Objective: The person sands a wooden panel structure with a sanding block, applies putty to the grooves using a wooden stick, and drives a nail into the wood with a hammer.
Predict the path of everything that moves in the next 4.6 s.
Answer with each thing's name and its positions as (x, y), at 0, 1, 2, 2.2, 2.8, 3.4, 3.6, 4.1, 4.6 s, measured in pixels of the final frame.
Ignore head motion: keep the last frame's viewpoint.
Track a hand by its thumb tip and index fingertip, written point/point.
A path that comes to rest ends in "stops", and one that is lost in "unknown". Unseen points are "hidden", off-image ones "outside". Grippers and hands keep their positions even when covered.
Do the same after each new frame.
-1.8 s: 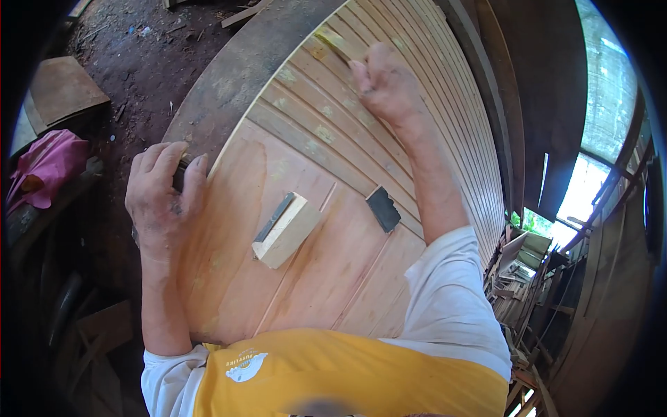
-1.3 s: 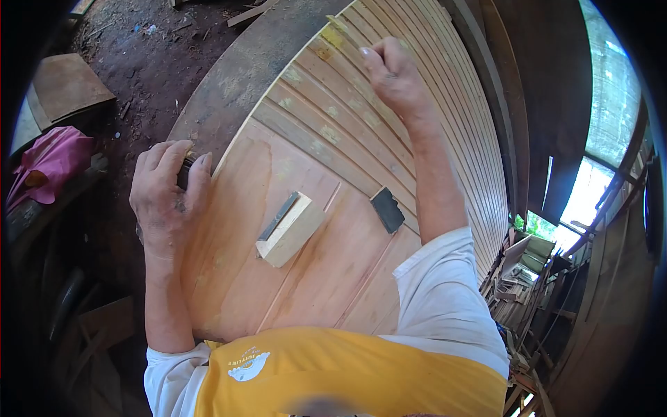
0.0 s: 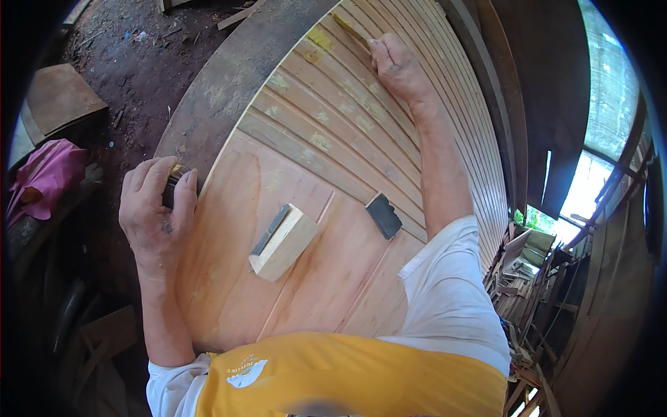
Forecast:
flat wooden putty stick: (352, 31) (358, 16) (343, 53) (341, 48) (338, 38) (329, 72) (318, 69) (327, 74) (328, 73)
right hand: (370, 44)/(378, 54) (374, 31)/(376, 46) (363, 75)/(382, 73) (359, 60)/(380, 59) (351, 56)/(369, 58) (335, 96)/(357, 95) (326, 100)/(351, 98) (329, 105)/(351, 103) (335, 99)/(354, 90)

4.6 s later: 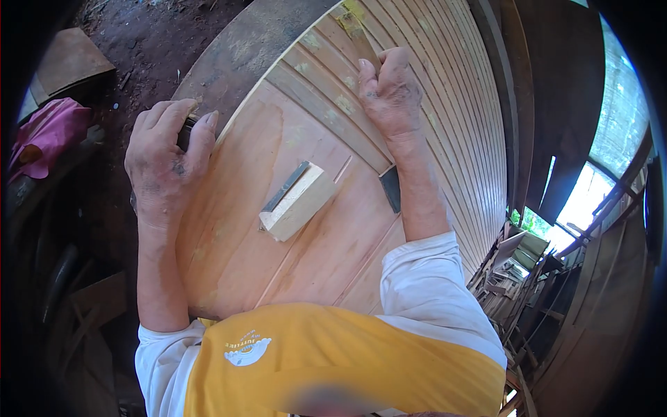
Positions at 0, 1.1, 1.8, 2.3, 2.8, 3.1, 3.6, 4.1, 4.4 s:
flat wooden putty stick: (361, 41) (359, 40) (358, 33) (358, 34) (344, 32) (338, 28) (338, 26) (343, 30) (348, 34)
left hand: (206, 119)/(193, 105) (205, 120)/(193, 103) (205, 119)/(193, 102) (205, 120)/(192, 102) (199, 121)/(186, 105) (199, 123)/(184, 112) (199, 124)/(183, 127) (198, 124)/(184, 112) (199, 123)/(184, 112)
right hand: (364, 65)/(384, 59) (366, 63)/(386, 64) (370, 57)/(385, 65) (386, 77)/(381, 64) (385, 69)/(381, 54) (372, 62)/(372, 51) (358, 73)/(362, 57) (375, 67)/(375, 53) (379, 69)/(376, 55)

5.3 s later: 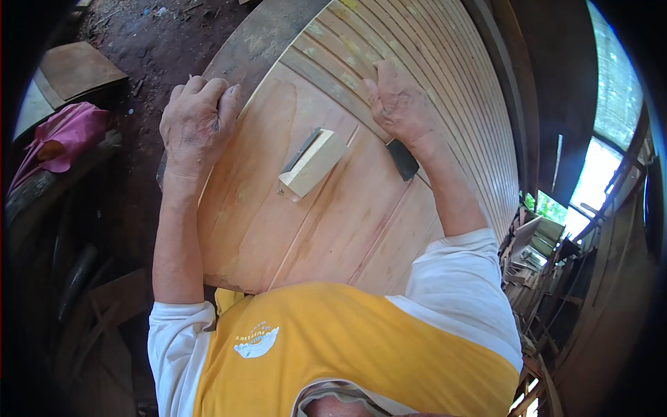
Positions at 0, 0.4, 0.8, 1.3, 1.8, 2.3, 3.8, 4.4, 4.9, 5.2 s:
flat wooden putty stick: (360, 65) (327, 48) (324, 42) (335, 51) (373, 125) (331, 131) hidden hidden hidden hidden
left hand: (231, 89)/(227, 86) (232, 89)/(224, 88) (230, 90)/(224, 87) (231, 92)/(224, 89) (231, 88)/(218, 87) (252, 82)/(229, 83) (421, 247)/(433, 237) (442, 258)/(451, 253) (458, 254)/(463, 246) (459, 250)/(463, 243)
right hand: (370, 85)/(383, 77) (336, 69)/(357, 67) (333, 64)/(353, 61) (348, 73)/(363, 67) (363, 149)/(379, 146) (329, 164)/(348, 149) (416, 286)/(427, 282) (452, 303)/(454, 305) (472, 277)/(473, 278) (471, 270)/(470, 271)

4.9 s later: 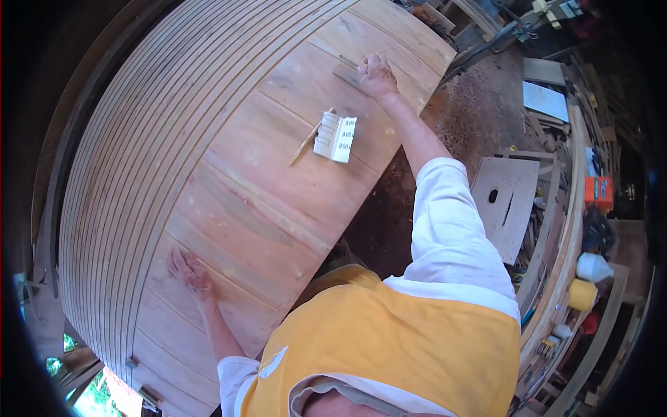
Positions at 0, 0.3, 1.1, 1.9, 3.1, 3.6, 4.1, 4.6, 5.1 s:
blue-handled claw hammer: hidden hidden outside (398, 8) (229, 259) (182, 334) (155, 378) (154, 347) (155, 333)
small metal nail: (348, 60) (343, 60) (254, 86) (249, 103) (304, 349) (279, 397) outside outside (224, 416)
left hand: (191, 254)/(176, 248) (187, 248)/(174, 242) (259, 76)/(248, 82) (250, 89)/(234, 96) (301, 343)/(304, 335) (213, 404)/(215, 400) outside/(261, 416) outside (219, 412)/(218, 409)
right hand: (359, 67)/(366, 62) (347, 64)/(354, 61) (413, 9)/(413, 7) (414, 20)/(416, 16) (276, 270)/(272, 261) (203, 338)/(203, 330) (171, 382)/(173, 376) (177, 359)/(180, 352) (173, 342)/(174, 334)

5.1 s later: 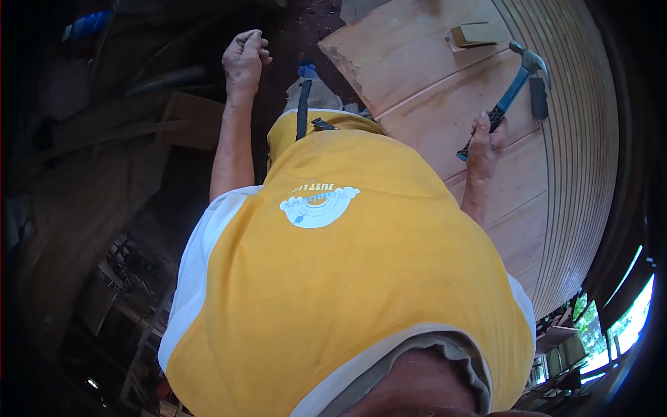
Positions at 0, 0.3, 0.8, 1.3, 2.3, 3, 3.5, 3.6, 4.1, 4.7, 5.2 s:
blue-handled claw hammer: (508, 98) (510, 99) (526, 112) (573, 131) (582, 54) (582, 35) (601, 46) (584, 36) (596, 43) (591, 34) (587, 35)
small metal nail: (242, 41) (235, 33) outside outside (567, 9) stops
left hand: (254, 33)/(259, 31) (248, 28)/(253, 26) outside outside (564, 11)/(563, 11) (565, 11)/(562, 8) (568, 12)/(563, 9) (567, 11)/(564, 9) (564, 11)/(559, 9) stops
right hand: (483, 111)/(483, 114) (483, 110)/(483, 114) (499, 114)/(496, 119) (558, 130)/(549, 135) (574, 58)/(574, 68) (577, 40)/(580, 53) (592, 39)/(592, 52) (584, 41)/(585, 53) (592, 40)/(589, 53) (587, 32)/(587, 46) (590, 39)/(590, 52)

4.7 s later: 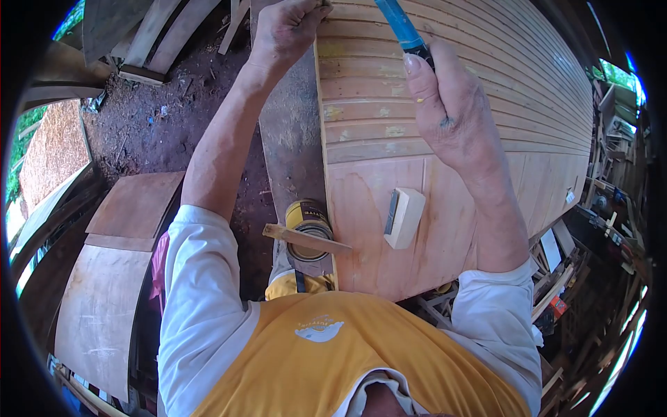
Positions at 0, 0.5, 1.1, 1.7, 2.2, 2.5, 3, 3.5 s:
blue-handled claw hammer: (402, 29) (398, 32) (385, 25) (432, 1) (454, 1) (428, 56) (415, 61) (408, 38)
small metal nail: (326, 4) (325, 4) (323, 4) (315, 4) (308, 4) (290, 15) (321, 5) (317, 1)
left hand: (322, 9)/(315, 18) (318, 10)/(314, 16) (319, 10)/(314, 16) (320, 9)/(317, 14) (311, 3)/(312, 12) (288, 24)/(289, 21) (309, 14)/(311, 12) (318, 9)/(318, 10)
right hand: (404, 63)/(424, 76) (415, 53)/(433, 66) (398, 55)/(420, 69) (419, 19)/(434, 40) (457, 12)/(443, 42) (436, 87)/(433, 108) (420, 98)/(431, 119) (412, 74)/(429, 93)

